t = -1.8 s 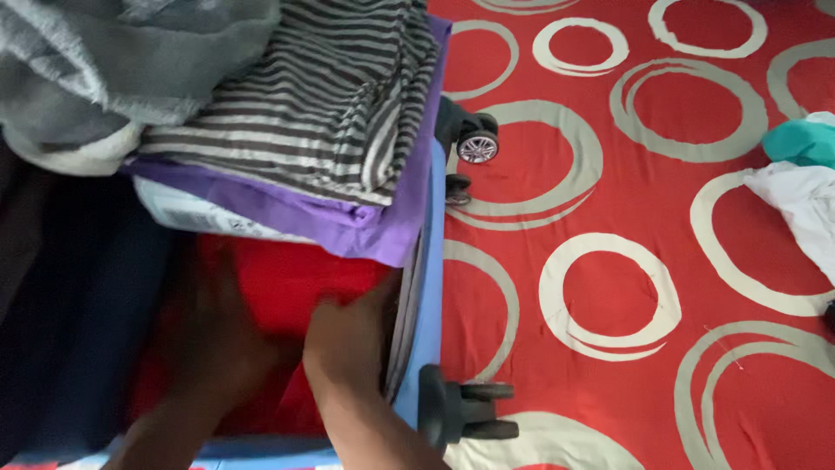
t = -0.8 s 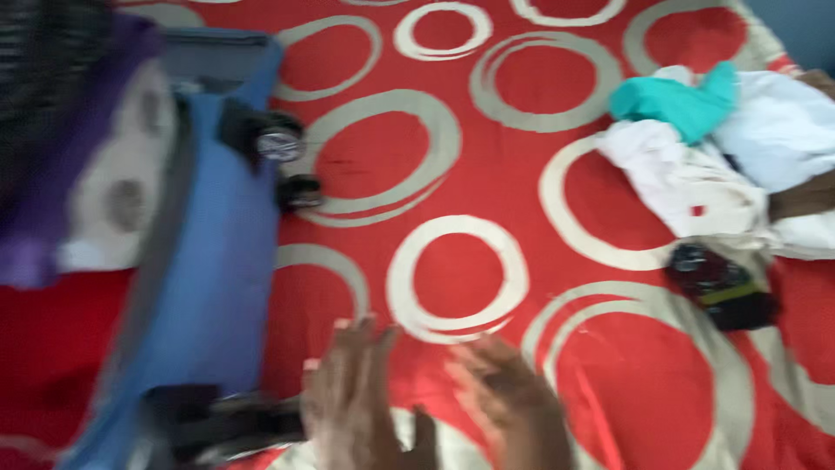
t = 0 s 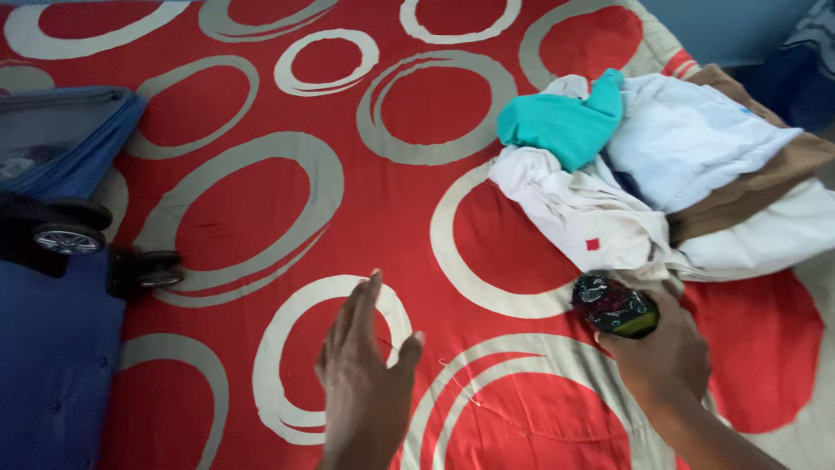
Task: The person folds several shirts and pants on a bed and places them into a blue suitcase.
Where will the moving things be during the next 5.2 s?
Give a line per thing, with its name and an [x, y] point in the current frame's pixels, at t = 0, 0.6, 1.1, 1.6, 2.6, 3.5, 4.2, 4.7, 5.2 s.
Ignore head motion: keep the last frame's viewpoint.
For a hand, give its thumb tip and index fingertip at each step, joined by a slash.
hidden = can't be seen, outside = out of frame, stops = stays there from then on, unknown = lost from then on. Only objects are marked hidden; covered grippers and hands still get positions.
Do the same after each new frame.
dark patterned rolled socks with green band: [617, 307] [272, 281] outside hidden outside hidden hidden hidden hidden
left hand: [421, 336]/[368, 269] [261, 346]/[180, 244] outside unknown
right hand: [597, 335]/[645, 292] [256, 339]/[310, 269] unknown

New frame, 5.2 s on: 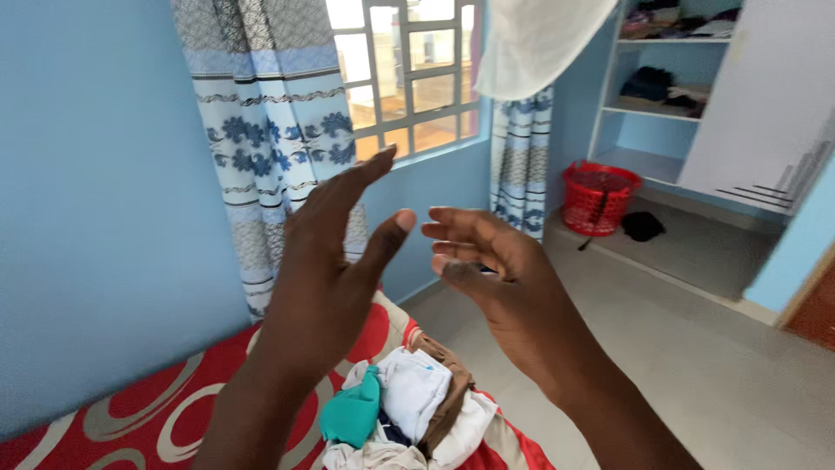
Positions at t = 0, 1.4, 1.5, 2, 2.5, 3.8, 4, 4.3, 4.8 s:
teal football jersey: [351, 411] [351, 411] [351, 411] [351, 411] [341, 386] [354, 355] [343, 376] [307, 429] [268, 449]
left hand: [411, 214]/[394, 154] [360, 375]/[340, 359] [362, 388]/[342, 372] [350, 404]/[314, 392] [346, 383]/[301, 410] [321, 325]/[325, 323] [276, 338]/[300, 333] [259, 348]/[257, 357] [185, 401]/[201, 399]
right hand: [436, 261]/[428, 214] [404, 406]/[393, 395] [408, 418]/[395, 409] [378, 410]/[369, 392] [385, 396]/[375, 390] [384, 338]/[381, 325] [358, 327]/[348, 319] [318, 355]/[302, 343] [330, 462]/[305, 390]

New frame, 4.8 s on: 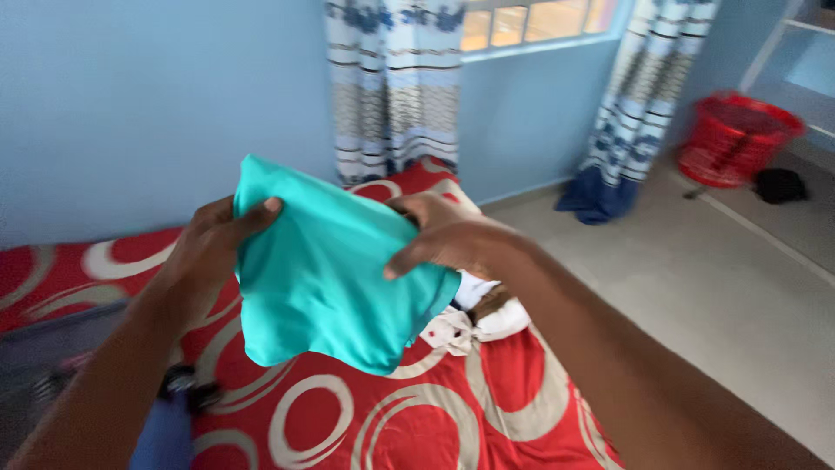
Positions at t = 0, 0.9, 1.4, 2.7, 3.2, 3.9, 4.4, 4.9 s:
teal football jersey: [333, 272] outside hidden [212, 392] [208, 354] [165, 329] [95, 320] [235, 338]
left hand: [275, 201]/[285, 215] outside outside [148, 363]/[166, 368] [205, 284]/[227, 293] [123, 225]/[148, 221] [100, 169]/[168, 158] [119, 225]/[144, 195]
right hand: [385, 284]/[370, 232] [220, 400]/[219, 373] outside [286, 311]/[279, 321] [218, 329]/[244, 267] [354, 298]/[344, 285] [221, 311]/[253, 269] [312, 175]/[302, 206]

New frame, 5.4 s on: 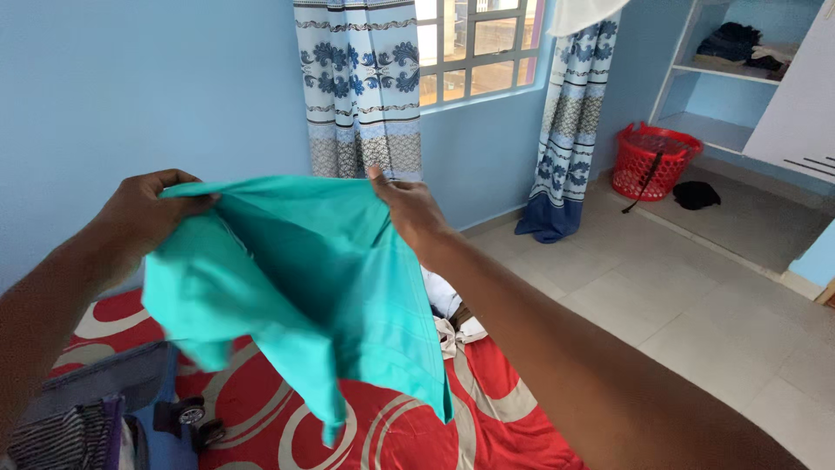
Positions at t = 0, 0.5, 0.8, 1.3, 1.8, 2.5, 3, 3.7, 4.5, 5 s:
teal football jersey: [311, 281] [290, 290] [274, 313] [337, 330] [326, 328] [338, 343] [385, 352] [315, 426] outside outside
left hand: [216, 197]/[214, 202] [256, 190]/[268, 187] [282, 205]/[297, 192] [301, 356]/[276, 350] [225, 344]/[231, 351] [288, 330]/[273, 313] [337, 347]/[346, 334] [250, 426]/[205, 381] outside outside
right hand: [372, 170]/[383, 197] [309, 190]/[336, 150] [266, 223]/[276, 204] [316, 185]/[309, 198] [378, 212]/[382, 223] [445, 208]/[418, 224] [373, 191]/[341, 204] [419, 249]/[376, 263] [579, 378]/[561, 389] [518, 349]/[505, 365]

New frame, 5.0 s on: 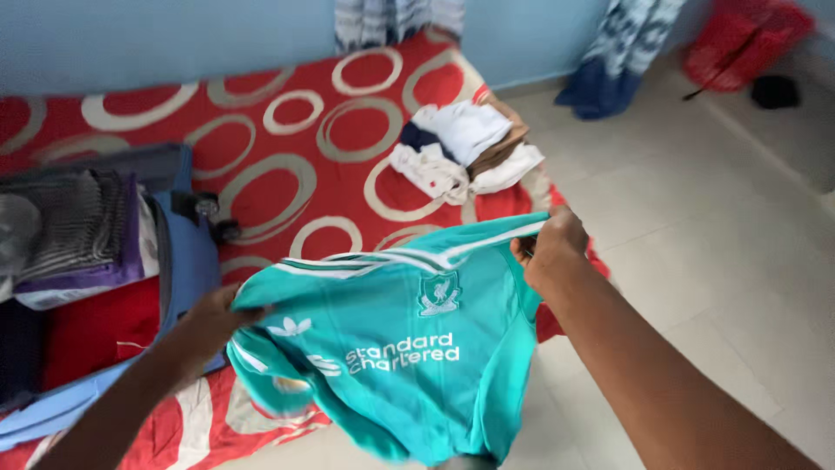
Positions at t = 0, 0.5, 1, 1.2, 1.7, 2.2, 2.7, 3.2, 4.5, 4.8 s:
teal football jersey: [398, 333] [371, 299] [379, 314] [368, 315] [366, 317] [370, 310] [383, 318] [380, 314] [390, 277] [391, 277]
left hand: [260, 300]/[269, 297] [268, 252]/[260, 242] [268, 302]/[257, 325] [261, 335]/[260, 349] [246, 315]/[234, 327] [315, 337]/[301, 299] [273, 376]/[265, 387] [279, 323]/[273, 327] [444, 240]/[438, 258] [419, 236]/[427, 249]
right hand: [558, 206]/[539, 220] [477, 215]/[466, 222] [418, 280]/[421, 254] [398, 290]/[402, 267] [322, 336]/[314, 305] [317, 312]/[309, 297] [318, 322]/[317, 314] [329, 308]/[339, 291] [469, 252]/[474, 243] [429, 270]/[424, 257]

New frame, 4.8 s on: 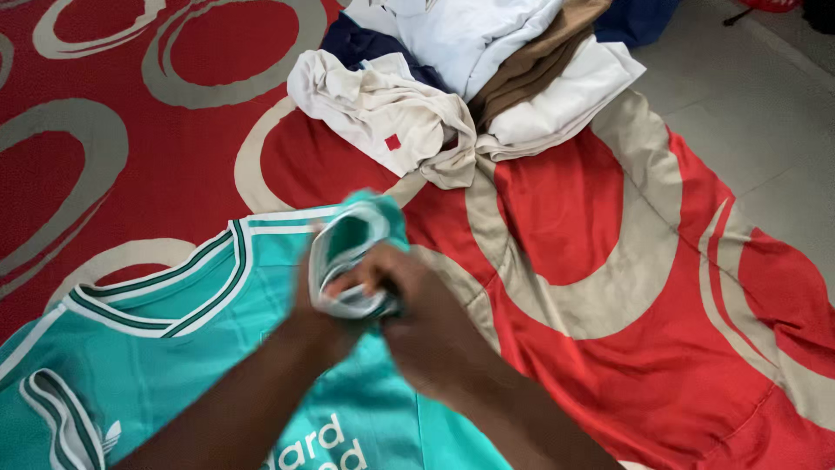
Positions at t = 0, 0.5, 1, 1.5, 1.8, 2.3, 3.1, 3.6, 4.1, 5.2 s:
teal football jersey: [261, 359] [272, 377] [240, 381] [225, 405] [255, 404] [258, 386] [236, 375] [277, 420] [267, 427] [230, 366]
left hand: [360, 219]/[386, 243] [319, 266]/[315, 235] [280, 300]/[280, 277] [241, 294]/[210, 287] [101, 336]/[31, 344] [79, 363]/[56, 360] [11, 451]/outside [108, 428]/[64, 406] [77, 369]/[99, 395] [55, 377]/[48, 380]
right hand: [380, 314]/[361, 285] [370, 378]/[364, 297] [393, 367]/[348, 324] [335, 357]/[331, 306] [359, 256]/[348, 205] [335, 213]/[347, 207] [422, 272]/[433, 251] [461, 298]/[446, 286] [383, 265]/[406, 274] [346, 253]/[364, 240]

